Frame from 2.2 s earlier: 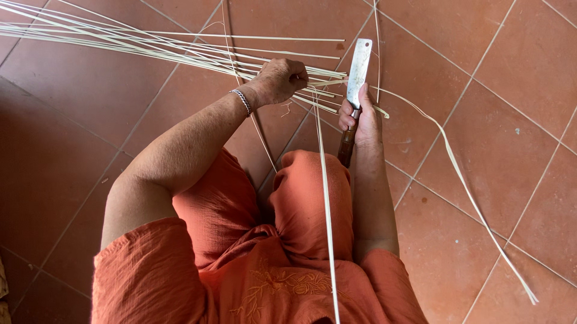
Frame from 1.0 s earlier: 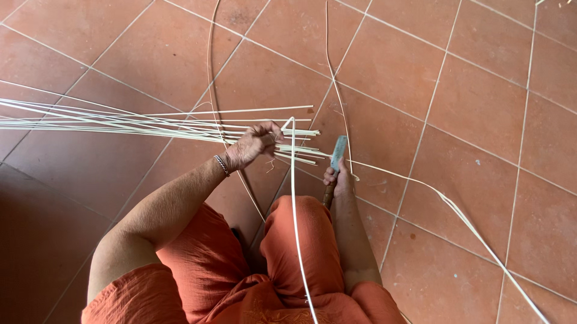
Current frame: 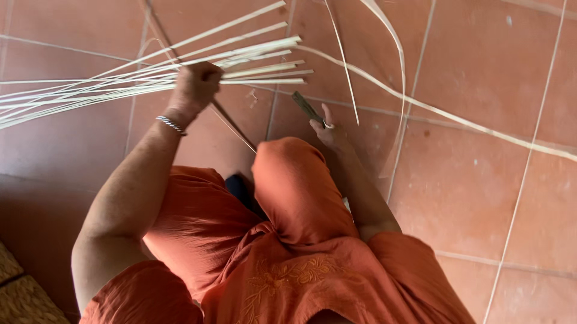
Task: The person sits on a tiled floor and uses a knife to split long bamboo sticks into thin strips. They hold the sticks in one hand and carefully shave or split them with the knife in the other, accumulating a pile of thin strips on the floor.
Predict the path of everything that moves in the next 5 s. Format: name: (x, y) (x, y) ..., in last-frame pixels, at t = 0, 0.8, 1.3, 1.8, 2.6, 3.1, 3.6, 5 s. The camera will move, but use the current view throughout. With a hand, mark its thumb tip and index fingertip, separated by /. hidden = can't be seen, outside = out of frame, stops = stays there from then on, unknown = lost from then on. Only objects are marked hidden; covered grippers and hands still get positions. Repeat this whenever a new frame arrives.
knife with wooden handle: (315, 117) (326, 130) stops
long bamboo strip split in two: (347, 67) (384, 96) (389, 112) (435, 111) (437, 105) (438, 94) (445, 70) (445, 70)
thin bamboo strip: (343, 54) (343, 54) (343, 54) (343, 54) (343, 54) (343, 54) (354, 48) (251, 57)
left hand: (220, 74)/(222, 73) (137, 56)/(141, 49) (145, 45)/(146, 28) (201, 15)/outside (230, 92)/(236, 70) (233, 94)/(240, 77) (239, 89)/(243, 74) (254, 68)/(251, 59)
right hand: (311, 121)/(323, 103) (361, 119)/(388, 95) (384, 116)/(388, 121) (429, 110)/(427, 102) (436, 100)/(440, 93) (424, 104)/(436, 91) (349, 110)/(355, 104) (317, 96)/(316, 92)

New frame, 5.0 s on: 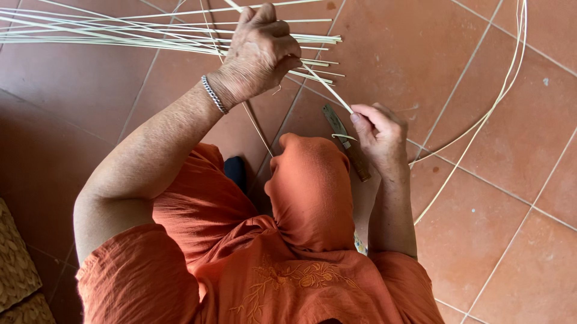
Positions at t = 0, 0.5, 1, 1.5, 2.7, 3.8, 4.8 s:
knife with wooden handle: (346, 142) (346, 142) (346, 142) (344, 139) (374, 75) (392, 66) (325, 98)
thin bamboo strip: (307, 68) (506, 63) (376, 33) stops
long bamboo stick: (221, 61) (221, 61) (221, 61) (262, 118) (180, 81) (192, 82) (214, 83)
left hand: (296, 63)/(297, 53) (275, 64)/(278, 53) (219, 92)/(225, 89) (275, 160)/(279, 157) (288, 58)/(291, 56) (302, 98)/(305, 84) (306, 82)/(314, 75)
right hand: (354, 113)/(354, 108) (438, 133)/(438, 131) (417, 154)/(419, 154) (350, 163)/(359, 151) (406, 82)/(398, 37) (439, 65)/(381, 24) (366, 100)/(327, 67)

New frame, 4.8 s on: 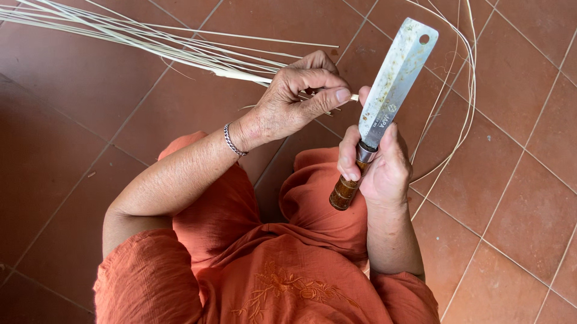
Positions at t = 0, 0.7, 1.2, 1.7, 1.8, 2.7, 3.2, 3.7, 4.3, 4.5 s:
knife with wooden handle: (380, 119) (398, 117) (504, 144) (395, 148) (360, 114) (349, 111) (369, 111) (371, 111) (361, 113) (350, 113)
long bamboo stick: (270, 83) (291, 80) (283, 95) (331, 88) (339, 94) (341, 111) (340, 109) (341, 110) (334, 108) (340, 110)
left hand: (343, 100)/(348, 95) (372, 98)/(374, 91) (281, 82)/(284, 79) (324, 93)/(326, 96) (332, 97)/(335, 98) (335, 111)/(341, 117) (313, 111)/(319, 118) (303, 111)/(307, 116) (297, 110)/(304, 109) (325, 116)/(334, 113)
right hand: (398, 126)/(362, 91) (414, 126)/(380, 101) (560, 126)/(529, 141) (412, 124)/(420, 87) (365, 124)/(376, 87) (350, 121)/(387, 88) (367, 125)/(407, 96) (373, 124)/(414, 100) (362, 128)/(386, 98) (352, 127)/(375, 96)

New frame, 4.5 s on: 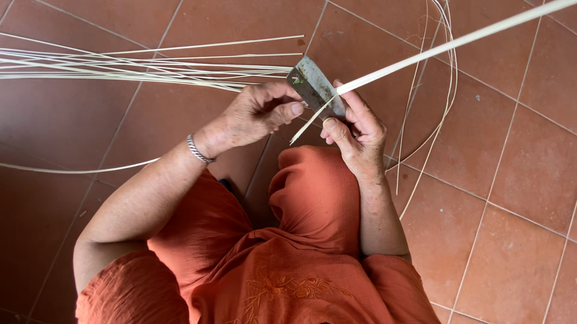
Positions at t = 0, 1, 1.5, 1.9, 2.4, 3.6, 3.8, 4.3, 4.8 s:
knife with wooden handle: (326, 103) (316, 116) (320, 115) (334, 105) (392, 100) (407, 122) (353, 121) (352, 135) (349, 144)
long bamboo stick: (302, 105) (289, 118) (288, 118) (283, 102) (248, 104) (249, 77) (215, 114) (245, 96) (243, 103)
short tapered bamboo shaving: hidden hidden hidden hidden (313, 148) (287, 180) stops
left hand: (297, 113)/(306, 108) (285, 117)/(288, 126) (285, 116)/(288, 130) (271, 110)/(276, 120) (237, 110)/(244, 111) (251, 76)/(250, 61) (309, 101)/(315, 81) (321, 108)/(321, 103) (321, 119)/(320, 115)
right hand: (327, 119)/(343, 82) (318, 127)/(347, 85) (321, 127)/(346, 84) (336, 123)/(360, 89) (380, 112)/(409, 85) (423, 123)/(404, 84) (369, 125)/(344, 92) (376, 128)/(335, 97) (368, 145)/(330, 113)

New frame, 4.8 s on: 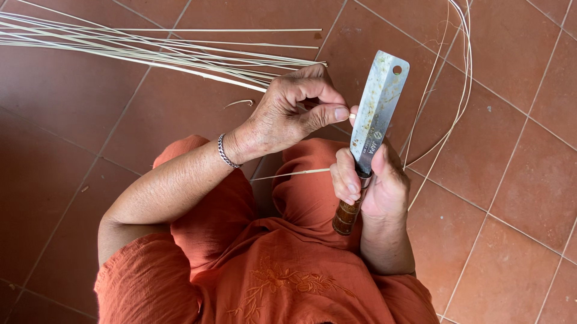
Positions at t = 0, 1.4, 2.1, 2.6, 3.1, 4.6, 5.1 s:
knife with wooden handle: (370, 146) (365, 147) (363, 151) (367, 146) (361, 144) (333, 245) (391, 211)
long bamboo stick: (263, 90) (264, 100) (263, 100) (248, 95) (258, 103) (280, 146) (291, 170)
left hand: (343, 116)/(341, 112) (344, 124)/(340, 123) (342, 131)/(336, 128) (329, 123)/(328, 118) (336, 127)/(324, 124) (299, 213)/(317, 211) (322, 264)/(339, 244)
right hand: (390, 149)/(354, 111) (383, 158)/(351, 118) (381, 162)/(348, 128) (385, 152)/(345, 118) (380, 147)/(341, 125) (376, 252)/(331, 228) (405, 294)/(349, 277)

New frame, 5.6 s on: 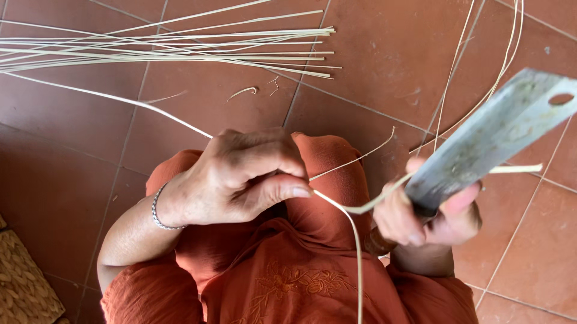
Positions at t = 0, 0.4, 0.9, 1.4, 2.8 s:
knife with wooden handle: (455, 171) (446, 92) (450, 52) (470, 30) (382, 55)
long bamboo stick: (311, 191) (323, 147) (316, 100) (309, 65) (319, 43)
left hand: (305, 200)/(298, 187) (313, 150)/(304, 147) (305, 112)/(286, 109) (299, 76)/(275, 72) (311, 46)/(292, 48)
right hand: (480, 187)/(410, 178) (476, 94)/(430, 80) (485, 40)/(446, 30) (510, 17)/(479, 2) (411, 39)/(367, 29)

